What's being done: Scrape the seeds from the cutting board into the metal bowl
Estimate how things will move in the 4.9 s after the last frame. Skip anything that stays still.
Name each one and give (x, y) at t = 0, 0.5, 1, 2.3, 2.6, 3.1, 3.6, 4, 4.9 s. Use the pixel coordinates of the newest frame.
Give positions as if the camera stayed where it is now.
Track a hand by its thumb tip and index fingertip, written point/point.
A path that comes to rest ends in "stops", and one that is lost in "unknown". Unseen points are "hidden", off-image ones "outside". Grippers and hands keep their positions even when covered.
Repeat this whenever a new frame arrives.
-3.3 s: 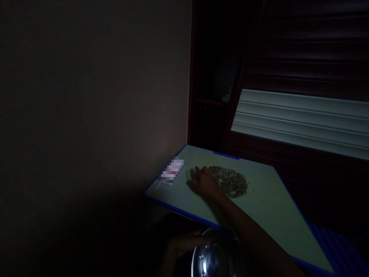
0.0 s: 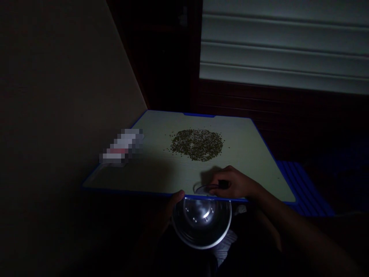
small scraping tool with dark handle: (211, 187) (212, 186) (217, 155) (209, 166) (212, 174) (211, 186) (211, 190) (217, 150) (217, 154)
right hand: (212, 196)/(214, 192) (212, 193)/(213, 191) (221, 158)/(220, 158) (213, 169)/(213, 170) (212, 178)/(216, 180) (212, 192)/(216, 192) (212, 193)/(213, 192) (226, 151)/(223, 151) (223, 156)/(222, 157)

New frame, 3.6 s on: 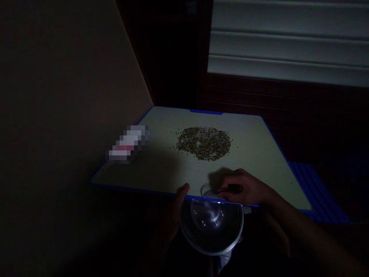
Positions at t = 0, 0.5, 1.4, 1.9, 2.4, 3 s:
small scraping tool with dark handle: (219, 192) (226, 150) (225, 153) (228, 158) (229, 160) (221, 175)
right hand: (221, 196)/(222, 194) (235, 151)/(232, 151) (232, 156)/(230, 157) (233, 159)/(231, 160) (232, 162)/(233, 167) (225, 177)/(227, 182)

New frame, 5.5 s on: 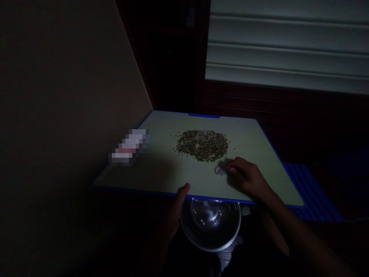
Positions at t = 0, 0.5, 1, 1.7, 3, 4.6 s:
small scraping tool with dark handle: (226, 168) (224, 181) (223, 186) (223, 186) (220, 156) (221, 159)
right hand: (230, 170)/(226, 170) (228, 183)/(223, 182) (227, 191)/(222, 189) (227, 191)/(221, 189) (224, 161)/(221, 157) (224, 163)/(220, 160)

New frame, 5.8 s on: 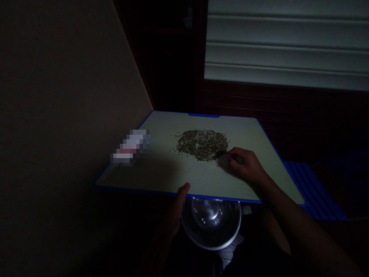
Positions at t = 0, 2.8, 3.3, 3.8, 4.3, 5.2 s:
small scraping tool with dark handle: (225, 157) (218, 181) (208, 182) (210, 186) (215, 153) (216, 159)
right hand: (229, 161)/(226, 159) (220, 187)/(218, 186) (211, 190)/(206, 188) (212, 194)/(209, 193) (222, 156)/(219, 154) (217, 164)/(214, 162)

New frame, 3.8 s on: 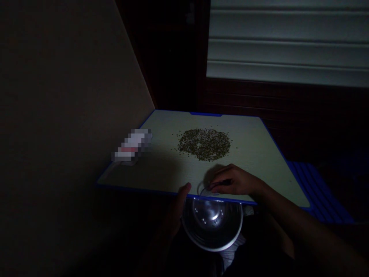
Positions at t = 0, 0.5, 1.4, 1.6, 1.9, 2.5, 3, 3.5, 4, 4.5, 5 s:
small scraping tool with dark handle: (211, 187) (217, 153) (217, 159) (215, 160) (213, 163) (214, 174) (216, 180) (213, 186) (215, 177) (220, 162) (218, 163)
right hand: (213, 195)/(210, 194) (224, 156)/(221, 154) (219, 164)/(216, 162) (219, 167)/(214, 162) (218, 171)/(212, 167) (217, 179)/(216, 180) (218, 186)/(218, 186) (218, 193)/(215, 193) (220, 183)/(218, 183) (223, 170)/(226, 171) (225, 165)/(222, 165)

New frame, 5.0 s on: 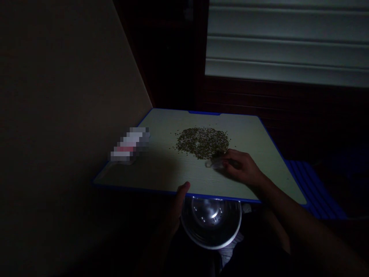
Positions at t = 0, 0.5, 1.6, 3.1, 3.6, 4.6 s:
small scraping tool with dark handle: (218, 162) (217, 177) (221, 153) (212, 173) (212, 177) (214, 184)
right hand: (225, 163)/(222, 163) (222, 178)/(222, 180) (222, 159)/(221, 159) (216, 178)/(214, 177) (216, 183)/(212, 183) (218, 191)/(214, 190)

